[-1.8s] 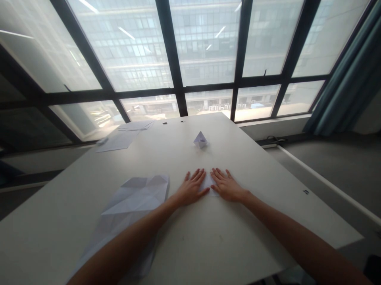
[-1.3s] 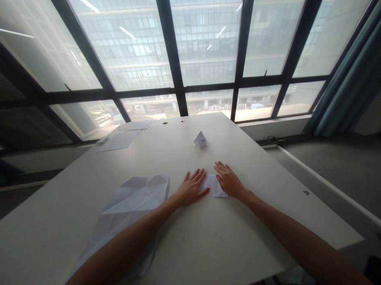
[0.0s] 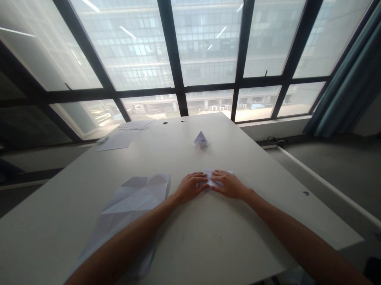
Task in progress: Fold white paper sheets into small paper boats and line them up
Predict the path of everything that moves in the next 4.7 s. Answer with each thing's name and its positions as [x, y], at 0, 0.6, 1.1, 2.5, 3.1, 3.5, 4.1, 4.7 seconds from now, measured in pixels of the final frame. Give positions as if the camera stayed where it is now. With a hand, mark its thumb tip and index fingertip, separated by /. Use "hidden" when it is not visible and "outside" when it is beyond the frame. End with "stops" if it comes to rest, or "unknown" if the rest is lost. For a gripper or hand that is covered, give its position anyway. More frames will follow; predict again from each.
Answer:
folded white paper sheet: [211, 180] [214, 181] [213, 180] [215, 183] [216, 183] [215, 185] [211, 187] [212, 188]
left hand: [209, 185]/[210, 180] [198, 174]/[201, 168] [202, 180]/[206, 176] [211, 192]/[210, 174] [211, 192]/[212, 175] [211, 191]/[208, 172] [208, 184]/[209, 172] [211, 189]/[210, 173]
right hand: [212, 187]/[209, 179] [220, 168]/[222, 177] [221, 174]/[218, 170] [225, 172]/[226, 163] [226, 170]/[221, 162] [219, 171]/[215, 167] [214, 183]/[209, 185] [214, 177]/[213, 182]

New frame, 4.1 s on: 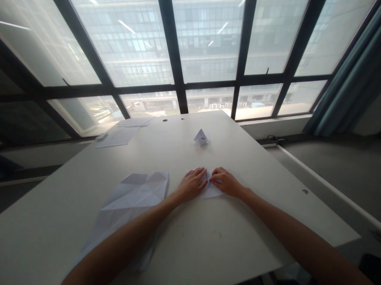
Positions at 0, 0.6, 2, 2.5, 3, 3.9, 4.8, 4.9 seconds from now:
right hand: [213, 181]/[209, 183] [213, 174]/[213, 180] [212, 181]/[205, 170] stops

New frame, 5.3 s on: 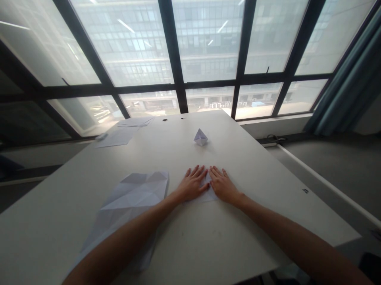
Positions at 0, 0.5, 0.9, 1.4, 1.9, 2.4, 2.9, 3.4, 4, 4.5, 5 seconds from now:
folded white paper sheet: [209, 186] [208, 187] [208, 187] [207, 187] [206, 181] [211, 182] [214, 182] stops
left hand: [210, 184]/[208, 170] [209, 184]/[206, 169] [209, 184]/[207, 170] [206, 181]/[205, 168] [199, 174]/[195, 160] [208, 182]/[213, 171] [211, 189]/[218, 180] [211, 188]/[216, 182] [211, 188]/[215, 182] [212, 191]/[214, 173] [211, 196]/[217, 178]
right hand: [212, 181]/[208, 169] [212, 182]/[207, 172] [211, 183]/[206, 172] [210, 183]/[206, 173] [216, 177]/[212, 169] [216, 177]/[212, 168] [216, 178]/[213, 168] [216, 176]/[212, 177] [215, 177]/[213, 168] stops

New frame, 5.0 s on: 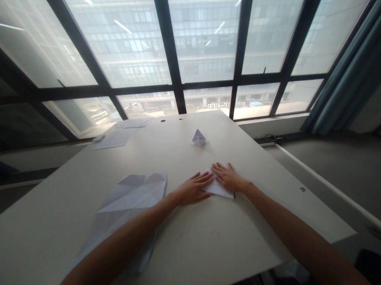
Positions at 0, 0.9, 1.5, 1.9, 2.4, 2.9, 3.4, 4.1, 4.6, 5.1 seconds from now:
folded white paper sheet: [215, 183] [214, 182] [209, 177] [209, 178] [210, 177] [217, 186] [216, 179] [214, 179] [211, 178] [207, 178]
right hand: [216, 177]/[210, 168] [217, 178]/[216, 169] [211, 181]/[208, 172] [211, 181]/[208, 172] [211, 181]/[209, 172] [221, 161]/[212, 167] [221, 167]/[217, 165] [218, 173]/[212, 172] [216, 176]/[210, 176] [216, 177]/[210, 178]

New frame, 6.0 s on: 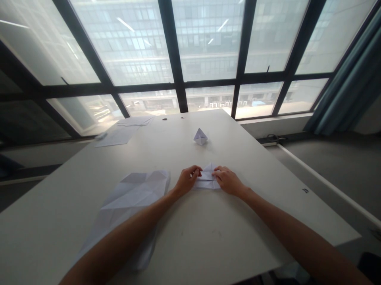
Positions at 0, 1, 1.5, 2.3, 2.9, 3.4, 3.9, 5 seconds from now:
left hand: [199, 170]/[203, 172] [210, 189]/[211, 182] [207, 180]/[208, 180] [213, 189]/[216, 174] [210, 185]/[206, 169] unknown
right hand: [217, 176]/[212, 176] [216, 176]/[211, 176] [213, 183]/[211, 179] [212, 177]/[209, 170] [214, 176]/[218, 165] [217, 175]/[220, 164] [220, 172]/[220, 166] [218, 174]/[218, 167]

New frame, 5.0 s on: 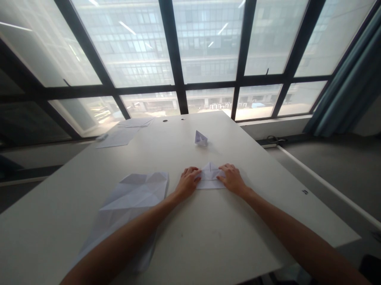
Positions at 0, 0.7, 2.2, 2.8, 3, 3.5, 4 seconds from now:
folded white paper sheet: [210, 177] [211, 177] [210, 171] stops
left hand: [199, 177]/[202, 170] [201, 178]/[206, 172] [199, 174]/[201, 166] [208, 185]/[212, 172] stops
right hand: [218, 176]/[218, 169] [219, 176]/[218, 170] [222, 171]/[221, 167] [212, 178]/[207, 169] [206, 185]/[205, 171] [218, 176]/[224, 166] [208, 181]/[207, 170]

